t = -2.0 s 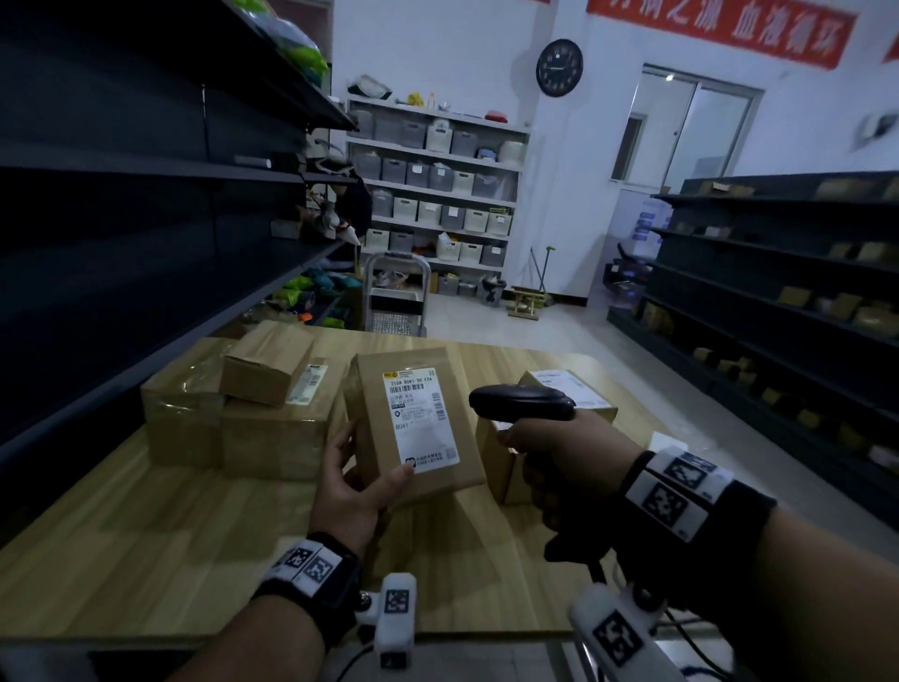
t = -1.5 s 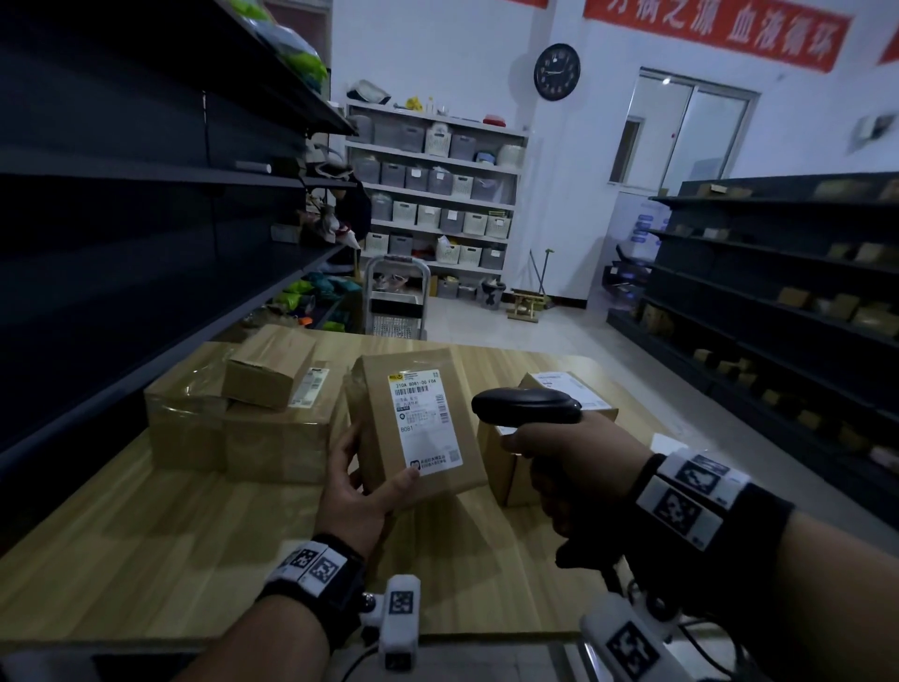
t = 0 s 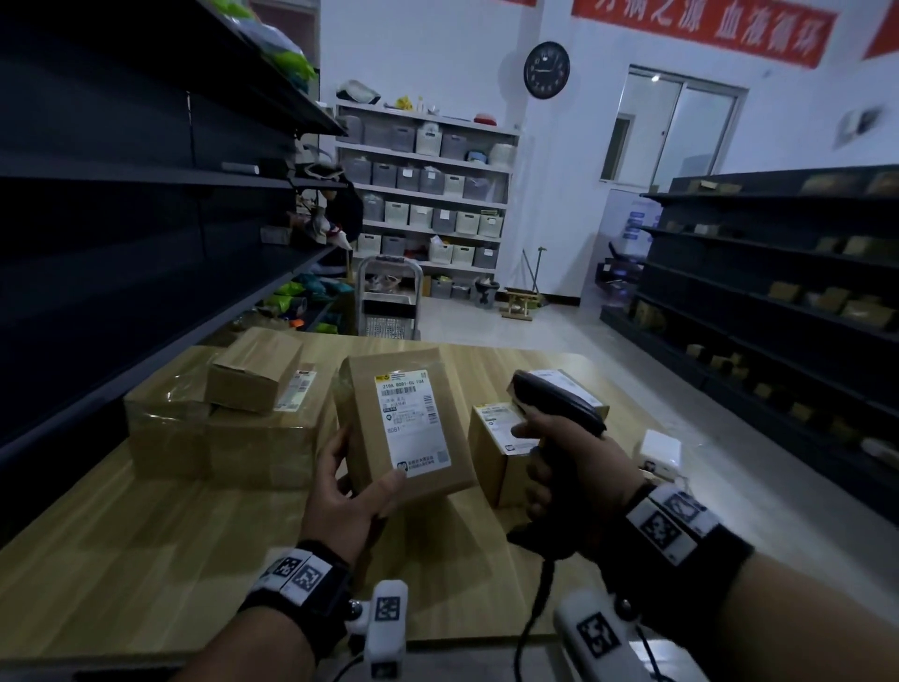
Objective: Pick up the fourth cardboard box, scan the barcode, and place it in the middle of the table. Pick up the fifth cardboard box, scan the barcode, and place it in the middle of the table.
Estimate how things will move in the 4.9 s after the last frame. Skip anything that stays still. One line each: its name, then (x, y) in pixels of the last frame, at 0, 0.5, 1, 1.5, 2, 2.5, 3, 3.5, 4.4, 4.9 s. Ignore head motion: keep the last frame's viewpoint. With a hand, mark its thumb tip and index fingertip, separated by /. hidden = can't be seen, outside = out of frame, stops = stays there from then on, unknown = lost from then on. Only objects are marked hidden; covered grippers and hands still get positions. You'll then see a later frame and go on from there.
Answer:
black barcode scanner: (562, 447) (567, 522) (579, 522) (579, 520) (578, 517) (576, 518) (541, 480) (483, 407) (474, 442) (475, 476)
large cardboard box with white label: (406, 425) (421, 431) (434, 441) (465, 443) (478, 441) stops
small narrow cardboard box: (254, 370) (254, 370) (254, 370) (254, 370) (254, 370) (254, 370) (254, 370) (251, 361) (339, 384) (354, 449)
left hand: (403, 476)/(349, 425) (401, 469)/(363, 428) (405, 444)/(372, 426) (434, 430)/(424, 430) (442, 414)/(433, 428) (429, 419)/(396, 411) (335, 377)/(309, 364) (303, 403)/(274, 356) (299, 391)/(312, 404) (313, 473)/(356, 491)
right hand: (518, 420)/(516, 442) (558, 474)/(524, 493) (578, 468)/(542, 485) (581, 470)/(551, 489) (577, 469)/(549, 489) (575, 471)/(551, 490) (531, 435)/(515, 458) (451, 376)/(453, 393) (444, 416)/(442, 433) (437, 457)/(451, 481)

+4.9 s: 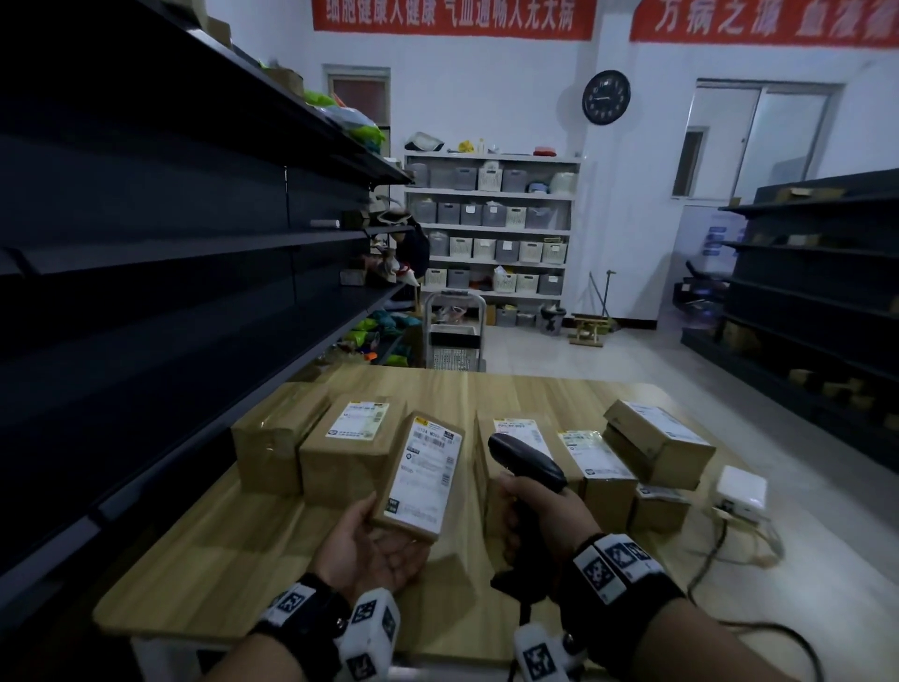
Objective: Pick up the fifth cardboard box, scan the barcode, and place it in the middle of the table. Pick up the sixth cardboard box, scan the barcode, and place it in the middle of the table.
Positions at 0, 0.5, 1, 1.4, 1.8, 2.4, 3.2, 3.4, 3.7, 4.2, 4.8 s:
black barcode scanner: (528, 503) (509, 517) (513, 522) (514, 522) (511, 524) (558, 543) (592, 559) (593, 561) (592, 557) stops
small narrow cardboard box: (420, 475) (415, 471) (417, 472) (417, 472) (417, 472) (415, 472) (506, 401) (537, 416) (554, 432) stops
large taped cardboard box with yellow-edged label: (351, 447) (351, 447) (351, 447) (351, 447) (351, 447) (351, 447) (351, 447) (351, 447) (351, 447) (371, 446) (429, 477)
left hand: (385, 495)/(422, 514) (376, 495)/(419, 513) (376, 495)/(416, 508) (377, 494)/(418, 508) (379, 494)/(419, 508) (378, 494)/(418, 507) (496, 403)/(482, 399) (544, 414)/(511, 400) (533, 411)/(514, 402) (405, 425)/(376, 410) (440, 457)/(438, 451)
right hand: (493, 485)/(505, 508) (473, 497)/(497, 515) (474, 506)/(486, 512) (474, 508)/(488, 514) (472, 509)/(494, 523) (526, 512)/(545, 540) (586, 506)/(585, 549) (587, 504)/(584, 546) (585, 504)/(586, 557) (584, 504)/(580, 552) (582, 504)/(578, 546)

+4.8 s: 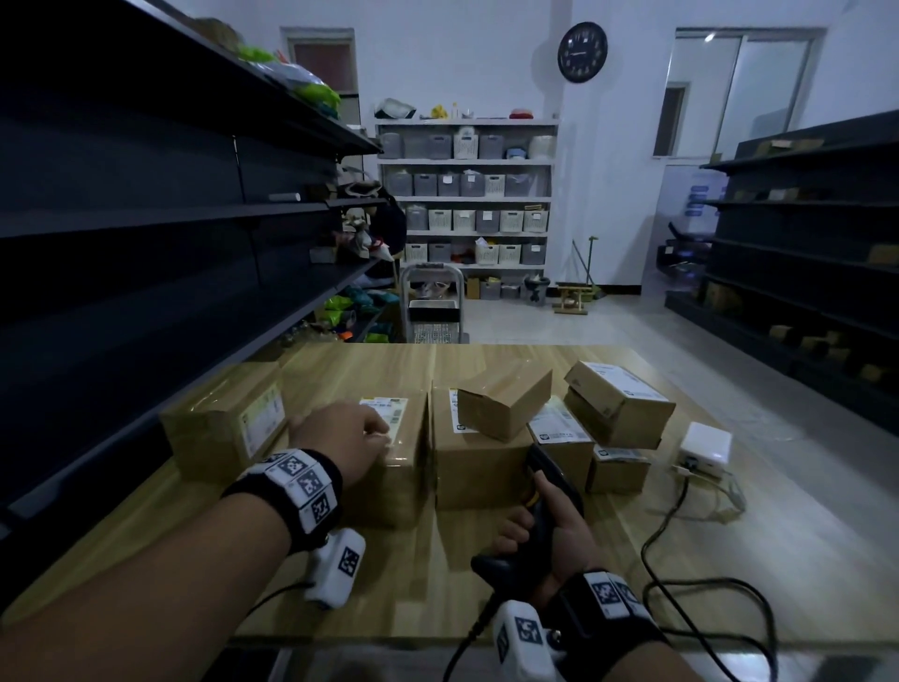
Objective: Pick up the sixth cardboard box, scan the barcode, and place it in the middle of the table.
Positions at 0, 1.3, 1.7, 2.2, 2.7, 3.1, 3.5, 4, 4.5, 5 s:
black barcode scanner: (534, 523) (467, 519) (441, 502) (421, 455) (396, 430) (386, 443) (390, 453) (401, 459) (482, 497) (512, 516)
large taped cardboard box with yellow-edged label: (377, 453) (361, 449) (344, 456) (310, 446) (312, 445) (325, 445) (323, 446) (324, 445) (332, 450) (337, 452)
left hand: (383, 431)/(383, 425) (381, 506)/(319, 465) (318, 468)/(293, 472) (290, 474)/(267, 469) (287, 475)/(252, 459) (307, 480)/(260, 462) (307, 484)/(262, 465) (308, 481)/(260, 465) (312, 485)/(265, 466) (308, 478)/(280, 468)
right hand: (531, 471)/(526, 514) (438, 487)/(423, 485) (390, 481)/(404, 467) (381, 438)/(381, 451) (351, 432)/(367, 439) (335, 444)/(348, 443) (345, 457)/(361, 468) (353, 464)/(378, 470) (436, 470)/(469, 505) (497, 489)/(500, 512)

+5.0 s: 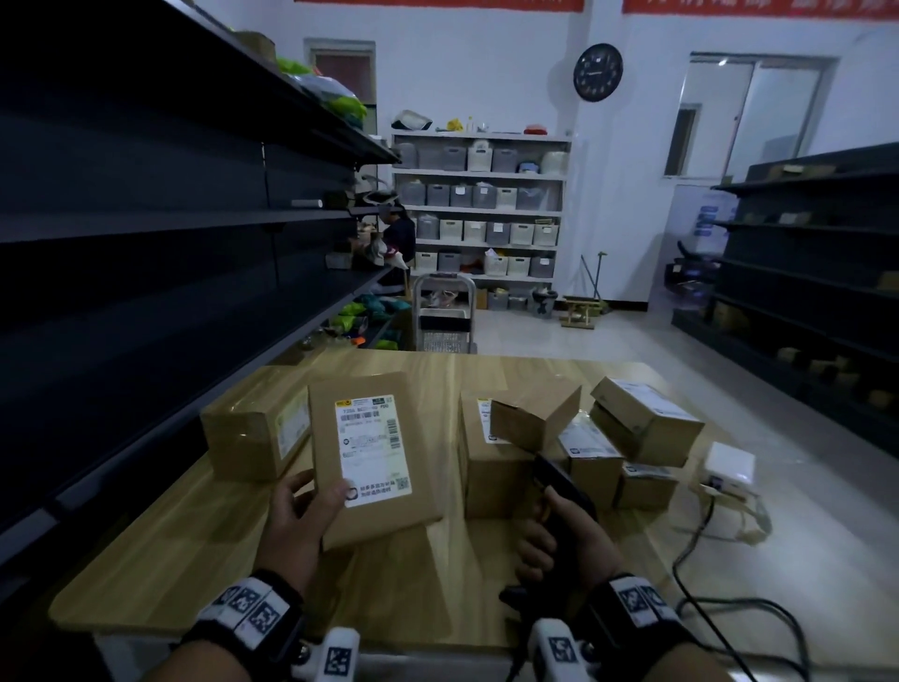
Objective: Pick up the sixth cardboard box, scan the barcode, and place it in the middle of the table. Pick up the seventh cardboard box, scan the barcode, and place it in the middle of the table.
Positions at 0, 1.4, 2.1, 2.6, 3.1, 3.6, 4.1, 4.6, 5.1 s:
black barcode scanner: (555, 527) (566, 540) (562, 539) (555, 537) (470, 483) (456, 485) (449, 494) (436, 483) (403, 456)
large taped cardboard box with yellow-edged label: (375, 457) (550, 363) (541, 361) stops
tape-wrapped oblong cardboard box: (257, 422) (257, 422) (257, 422) (257, 422) (271, 421) (301, 439) (299, 455) (327, 442) (321, 437)
left hand: (350, 482)/(319, 471) (511, 307)/(500, 338) (457, 332)/(449, 370) (378, 389)/(370, 404) (287, 434)/(254, 395) (309, 446)/(268, 418) (301, 456)/(246, 406) (312, 460)/(256, 449) (306, 481)/(259, 451)
right hand: (544, 500)/(540, 522) (543, 492)/(550, 543) (540, 493)/(547, 535) (528, 503)/(534, 534) (432, 452)/(450, 482) (417, 463)/(435, 480) (407, 475)/(423, 489) (390, 472)/(410, 483) (360, 442)/(379, 458)

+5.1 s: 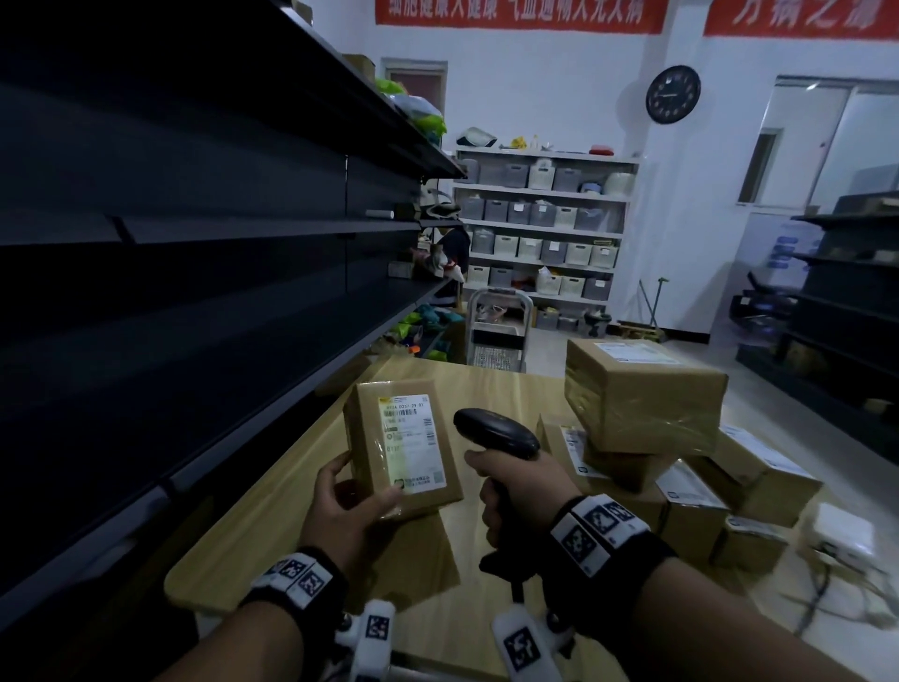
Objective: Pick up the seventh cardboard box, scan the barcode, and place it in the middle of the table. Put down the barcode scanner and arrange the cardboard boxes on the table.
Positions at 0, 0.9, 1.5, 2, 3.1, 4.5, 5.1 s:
black barcode scanner: (507, 481) (501, 497) (506, 500) (559, 538) (740, 589) outside outside
tape-wrapped oblong cardboard box: (405, 447) (404, 447) (404, 448) (408, 450) (515, 475) stops
left hand: (398, 492)/(351, 455) (395, 488)/(353, 451) (397, 490)/(354, 452) (394, 485)/(359, 457) (559, 450)/(484, 429) (723, 654)/(716, 673) (796, 619)/(787, 625)
right hand: (464, 461)/(482, 480) (455, 485)/(473, 499) (460, 486)/(477, 503) (511, 503)/(507, 521) (630, 525)/(617, 553) outside/(877, 562) outside

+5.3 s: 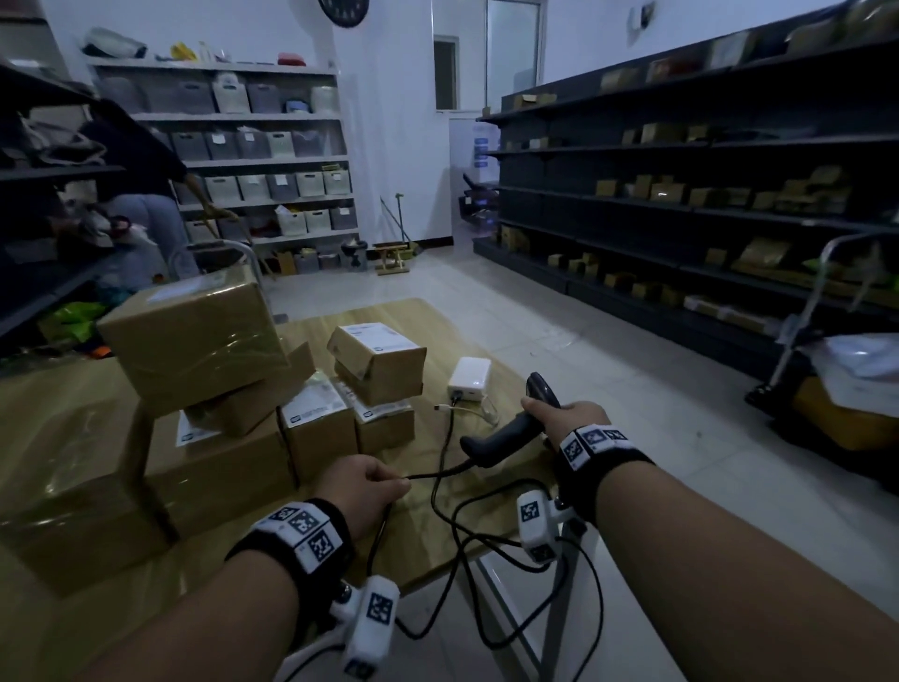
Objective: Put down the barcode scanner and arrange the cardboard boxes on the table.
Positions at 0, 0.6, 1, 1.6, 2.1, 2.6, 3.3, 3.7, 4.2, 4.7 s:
black barcode scanner: (520, 425) (500, 452) (382, 485) stops
large taped cardboard box with yellow-edged label: (194, 337) (194, 337) (194, 337) (194, 337) (194, 337) (204, 330) outside outside outside outside
left hand: (408, 479)/(403, 486) (399, 487)/(403, 479) (396, 472)/(401, 480) (304, 412)/(310, 431) (34, 373)/(39, 376) (35, 273)/(91, 304) outside outside outside outside
right hand: (522, 396)/(539, 428) (523, 408)/(552, 428) (562, 379)/(569, 399) (445, 347)/(444, 380) (268, 313)/(287, 350) (249, 253)/(263, 291) outside outside outside outside

